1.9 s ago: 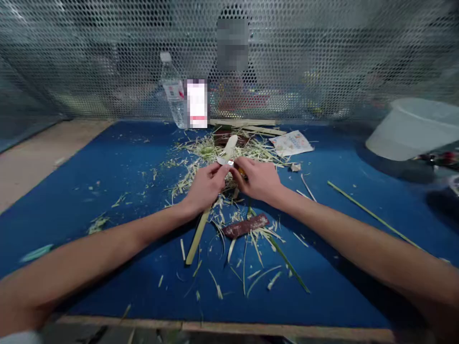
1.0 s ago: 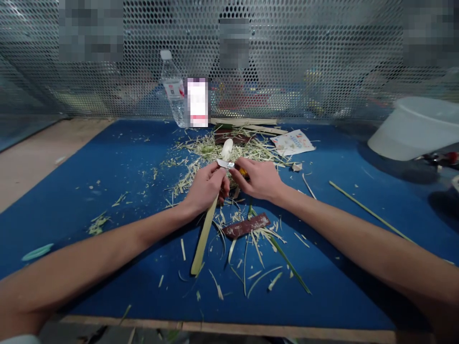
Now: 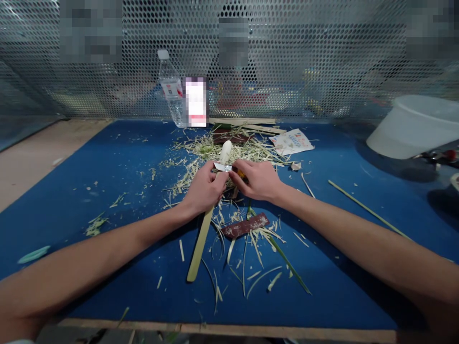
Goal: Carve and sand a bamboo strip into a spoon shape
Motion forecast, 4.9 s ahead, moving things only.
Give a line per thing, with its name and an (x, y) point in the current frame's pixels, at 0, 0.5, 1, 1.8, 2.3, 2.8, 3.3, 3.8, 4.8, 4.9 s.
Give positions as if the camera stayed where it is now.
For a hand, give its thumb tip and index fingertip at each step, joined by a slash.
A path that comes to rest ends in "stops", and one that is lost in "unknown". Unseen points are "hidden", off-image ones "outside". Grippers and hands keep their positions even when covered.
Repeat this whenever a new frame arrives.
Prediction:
right hand: (230, 174)/(233, 172) (230, 174)/(233, 171) (231, 169)/(236, 167) (233, 165)/(235, 162) (230, 172)/(233, 169) (231, 172)/(233, 169) (230, 174)/(231, 171) (230, 170)/(235, 168) stops

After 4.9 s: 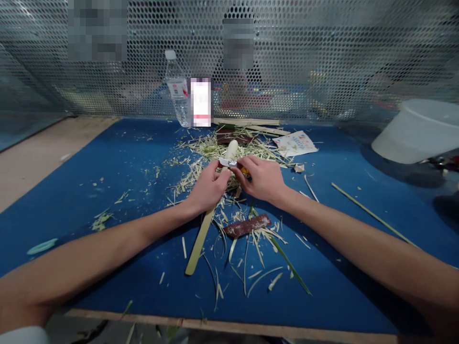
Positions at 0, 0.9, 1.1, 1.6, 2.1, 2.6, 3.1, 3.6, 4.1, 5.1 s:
yellow-handled utility knife: (244, 169) (243, 172) (243, 173) (244, 170) (244, 171) (244, 169) (246, 169) (252, 161) (246, 169) (247, 171)
right hand: (234, 170)/(237, 167) (232, 174)/(235, 171) (232, 175)/(235, 172) (233, 171)/(237, 170) (233, 173)/(236, 170) (233, 169)/(237, 167) (235, 170)/(237, 168) (240, 161)/(243, 163) (235, 169)/(239, 169) (236, 171)/(239, 170)

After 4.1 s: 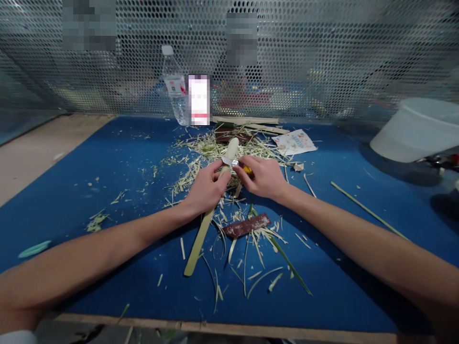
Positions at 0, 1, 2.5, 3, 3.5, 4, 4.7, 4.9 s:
left hand: (233, 173)/(237, 164) (232, 174)/(237, 167) (232, 175)/(235, 175) (231, 173)/(234, 160) (233, 173)/(238, 164) (233, 174)/(239, 169) stops

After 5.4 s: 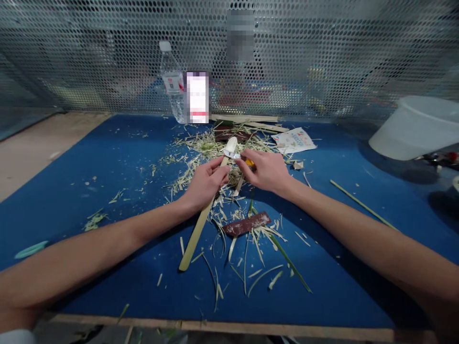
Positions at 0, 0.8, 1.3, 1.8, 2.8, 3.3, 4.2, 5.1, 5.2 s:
yellow-handled utility knife: (248, 161) (250, 164) (250, 160) (261, 149) (251, 162) (248, 167) (253, 165) (250, 159) (250, 159)
right hand: (238, 159)/(242, 159) (238, 164)/(241, 164) (240, 157)/(243, 158) (253, 148)/(255, 153) (239, 162)/(245, 163) (237, 169)/(242, 169) (240, 168)/(243, 165) (237, 161)/(245, 159) (236, 160)/(244, 159)

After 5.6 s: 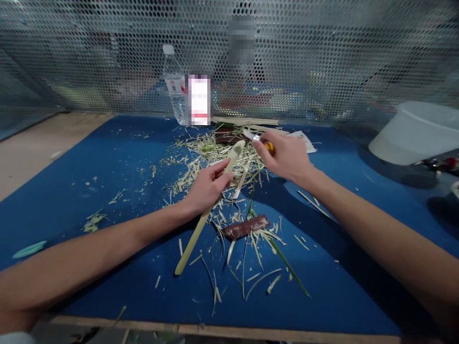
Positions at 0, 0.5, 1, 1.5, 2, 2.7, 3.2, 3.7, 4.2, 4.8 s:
yellow-handled utility knife: (267, 144) (251, 166) (256, 162) (255, 162) (273, 145) (257, 161) (271, 145) (255, 161) (257, 164) (258, 159)
left hand: (235, 174)/(242, 166) (234, 174)/(238, 174) (236, 175)/(242, 169) (237, 173)/(244, 166) (238, 176)/(242, 166) (236, 173)/(244, 167) (237, 175)/(244, 168) (236, 175)/(241, 164) (238, 177)/(242, 169) (237, 174)/(243, 167)
right hand: (256, 142)/(260, 147) (239, 168)/(243, 166) (244, 162)/(248, 163) (243, 163)/(248, 162) (261, 141)/(265, 147) (244, 163)/(249, 162) (261, 143)/(266, 148) (243, 162)/(247, 161) (244, 165)/(248, 166) (243, 162)/(250, 160)

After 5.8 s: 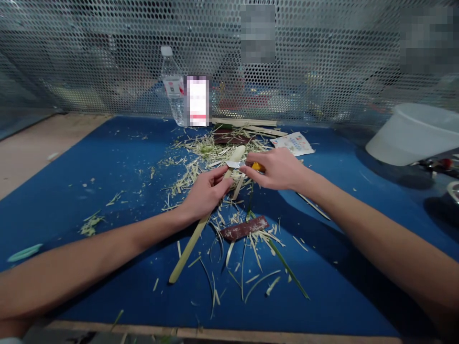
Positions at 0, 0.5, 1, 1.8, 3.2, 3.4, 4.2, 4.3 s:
yellow-handled utility knife: (255, 166) (274, 148) (258, 163) (263, 159) (258, 163) (257, 164) (252, 169) (251, 168)
left hand: (236, 180)/(240, 176) (236, 182)/(239, 169) (236, 180)/(241, 168) (237, 181)/(241, 170) (236, 179)/(242, 171) (236, 179)/(242, 171) (232, 170)/(239, 171) (233, 172)/(239, 176)
right hand: (241, 169)/(250, 169) (259, 149)/(269, 150) (244, 166)/(255, 169) (248, 161)/(257, 167) (244, 163)/(250, 166) (244, 164)/(251, 166) (238, 172)/(244, 170) (238, 171)/(244, 170)

